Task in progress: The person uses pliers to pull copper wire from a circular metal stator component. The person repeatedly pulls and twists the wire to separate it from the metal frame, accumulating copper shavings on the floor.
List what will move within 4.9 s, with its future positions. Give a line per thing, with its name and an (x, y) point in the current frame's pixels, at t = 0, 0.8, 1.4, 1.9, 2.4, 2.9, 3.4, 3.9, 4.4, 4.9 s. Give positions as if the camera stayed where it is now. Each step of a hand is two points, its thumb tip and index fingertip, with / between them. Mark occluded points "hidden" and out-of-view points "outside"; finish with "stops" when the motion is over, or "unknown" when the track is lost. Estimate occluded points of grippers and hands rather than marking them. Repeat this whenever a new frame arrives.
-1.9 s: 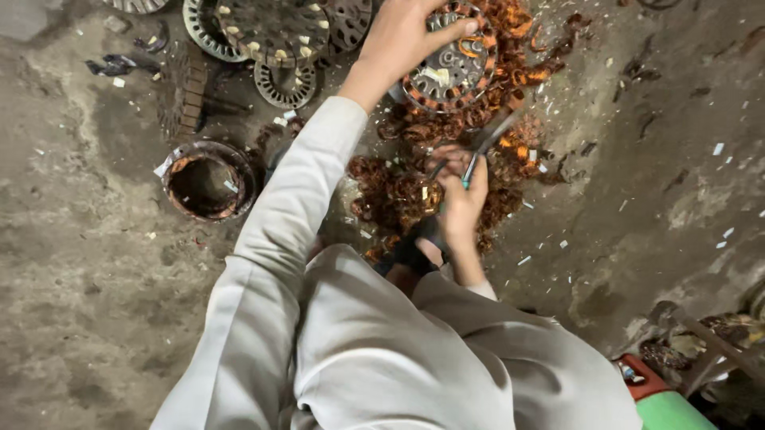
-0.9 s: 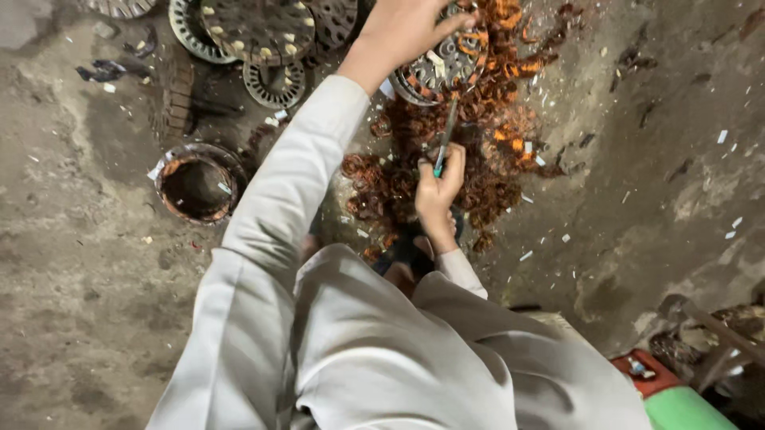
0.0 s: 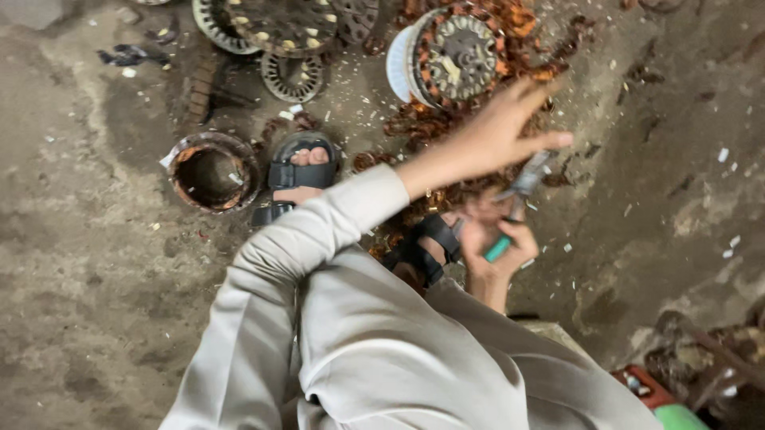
needle-nose pliers with green handle: (521, 191) (479, 151) (471, 140) (487, 141) (471, 141) (484, 139) (500, 178) (510, 173) (465, 154) (412, 161)
round metal stator with copper windings: (459, 57) (466, 64) (463, 64) (467, 62) (478, 60) (490, 57) (510, 112) (508, 130) (486, 97) (396, 156)
left hand: (561, 138)/(557, 92) (501, 31)/outside (478, 24)/(475, 16) (470, 16)/outside unknown
right hand: (508, 226)/(508, 206) (475, 189)/(471, 173) (466, 178)/(467, 166) (502, 179)/(505, 161) (464, 179)/(463, 162) (474, 191)/(476, 173) (473, 190)/(490, 162) (467, 169)/(474, 140) (441, 186)/(437, 158) (434, 180)/(428, 156)

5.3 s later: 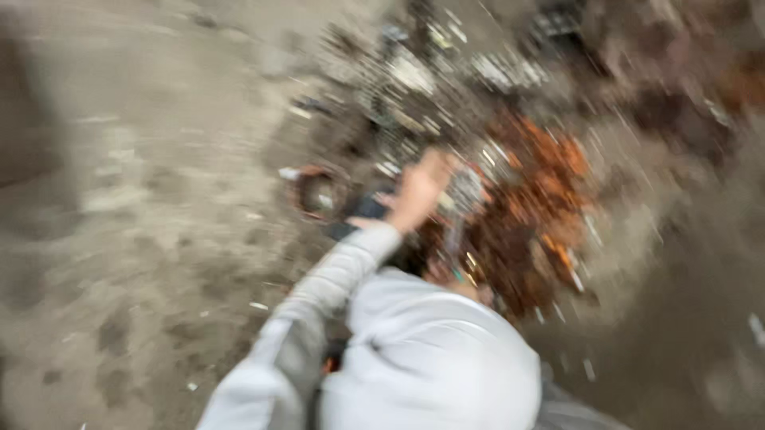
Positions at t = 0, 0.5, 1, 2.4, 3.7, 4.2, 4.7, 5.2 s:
needle-nose pliers with green handle: (454, 251) (480, 244) (478, 244) (478, 259) (480, 259) (451, 251) (493, 279) (494, 262)
round metal stator with copper windings: (460, 191) (444, 186) (451, 190) (473, 200) (475, 207) stops
left hand: (450, 167)/(444, 165) (434, 157)/(424, 156) (446, 164)/(438, 162) (479, 176)/(470, 171) (493, 180)/(483, 173) (494, 185)/(486, 179) (502, 194)/(489, 181) (500, 190)/(492, 178)
right hand: (447, 303)/(443, 279) (483, 287)/(495, 253) (488, 272)/(490, 265) (476, 295)/(468, 278) (482, 272)/(487, 266) (465, 271)/(471, 267) (487, 307)/(485, 298) (504, 286)/(508, 274)

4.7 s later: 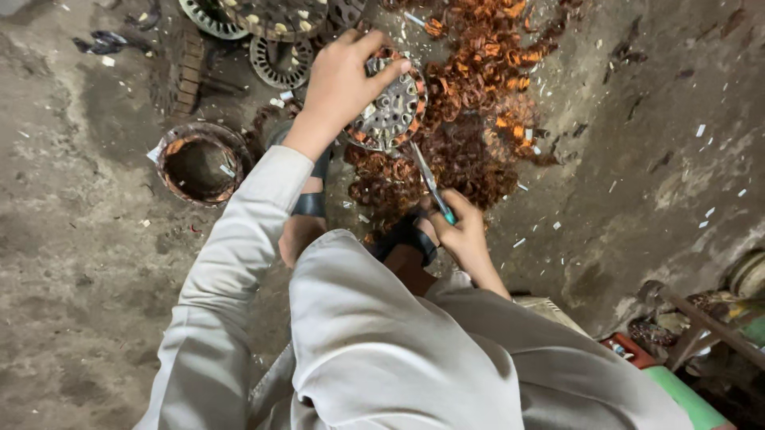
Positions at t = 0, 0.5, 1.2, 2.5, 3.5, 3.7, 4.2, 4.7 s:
needle-nose pliers with green handle: (428, 179) (425, 166) (405, 177) (474, 150) (417, 149) (427, 158) (442, 146) (424, 142)
round metal stator with copper windings: (384, 104) (381, 103) (382, 101) (392, 96) (388, 86) (382, 93) stops
left hand: (405, 69)/(380, 49) (402, 65)/(382, 43) (400, 63)/(385, 41) (416, 58)/(405, 36) (423, 57)/(412, 35) (417, 58)/(392, 32) (412, 54)/(379, 37) (413, 58)/(388, 31)
right hand: (432, 215)/(427, 206) (445, 191)/(446, 178) (410, 219)/(397, 206) (455, 188)/(454, 169) (424, 167)/(425, 156) (433, 190)/(433, 177) (460, 185)/(452, 164) (436, 149)/(441, 148)

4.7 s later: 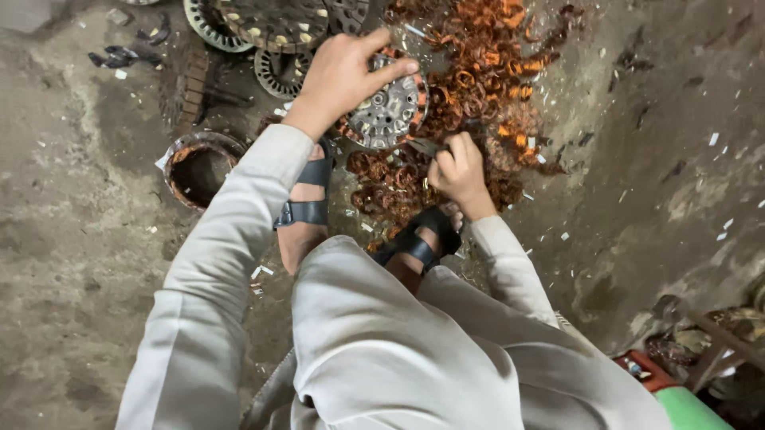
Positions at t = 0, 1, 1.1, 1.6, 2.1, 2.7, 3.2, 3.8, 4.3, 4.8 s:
needle-nose pliers with green handle: (428, 148) (444, 143) (441, 155) (417, 159) (444, 175) (440, 162) (431, 170) (442, 163) (433, 160) (429, 152)
round metal stator with copper windings: (384, 102) (385, 103) (389, 102) (386, 104) (392, 104) (393, 105) (400, 105) (407, 102) (403, 91) (406, 92)
left hand: (412, 67)/(388, 41) (416, 68)/(392, 48) (419, 71)/(396, 50) (422, 78)/(400, 50) (418, 67)/(388, 40) (420, 77)/(405, 49) (417, 71)/(406, 44) (425, 75)/(421, 46) (429, 64)/(427, 34) (433, 66)/(426, 41)
right hand: (441, 156)/(445, 154) (452, 175)/(461, 169) (448, 182)/(456, 173) (438, 176)/(439, 164) (440, 215)/(431, 200) (447, 195)/(441, 191) (423, 203)/(425, 197) (439, 195)/(437, 182) (424, 187)/(420, 172) (431, 166)/(432, 159)

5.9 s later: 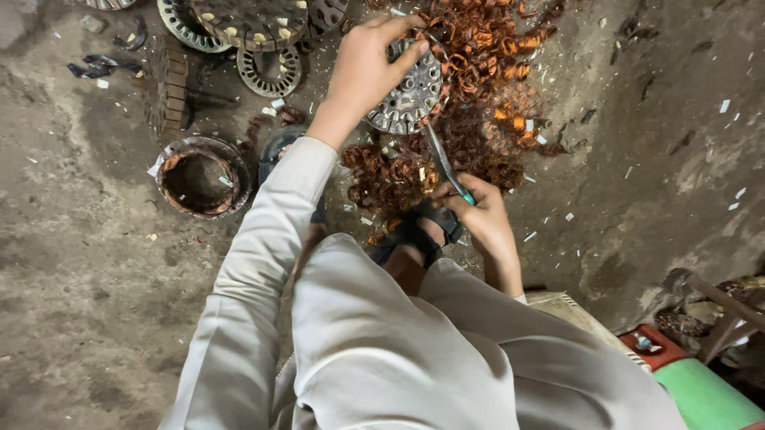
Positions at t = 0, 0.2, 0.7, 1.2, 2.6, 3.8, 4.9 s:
needle-nose pliers with green handle: (442, 161) (437, 159) (446, 161) (433, 151) (440, 131) (433, 145) (419, 164)
left hand: (426, 45)/(420, 21) (423, 45)/(418, 22) (423, 42)/(419, 21) (425, 50)/(420, 23) (430, 27)/(425, 2) (430, 29)/(423, 7) (439, 55)/(439, 35)
right hand: (447, 201)/(440, 193) (448, 200)/(439, 191) (453, 198)/(444, 190) (434, 171)/(437, 162) (436, 150)/(443, 144) (433, 193)/(426, 183) (428, 185)/(428, 185)

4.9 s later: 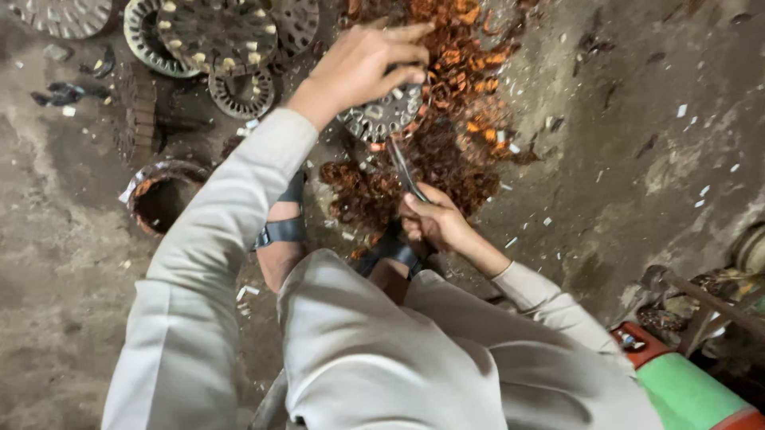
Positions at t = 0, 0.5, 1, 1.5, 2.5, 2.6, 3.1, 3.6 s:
needle-nose pliers with green handle: (405, 174) (421, 196) (424, 179) (414, 178) (417, 173) (416, 191) (418, 166) (418, 171)
round metal stator with copper windings: (384, 96) (393, 102) (395, 104) (396, 100) (396, 99) (395, 122) (393, 88) (390, 85)
left hand: (420, 73)/(419, 55) (424, 70)/(423, 50) (422, 74)/(424, 52) (432, 71)/(434, 54) (447, 101)/(431, 57) (446, 107)/(433, 65) (441, 90)/(427, 83) (455, 73)/(429, 73)
right hand: (415, 194)/(415, 195) (421, 224)/(409, 218) (450, 200)/(432, 199) (418, 210)/(414, 213) (411, 194)/(414, 204) (413, 197)/(413, 212) (406, 184)/(413, 189) (422, 211)/(420, 197)

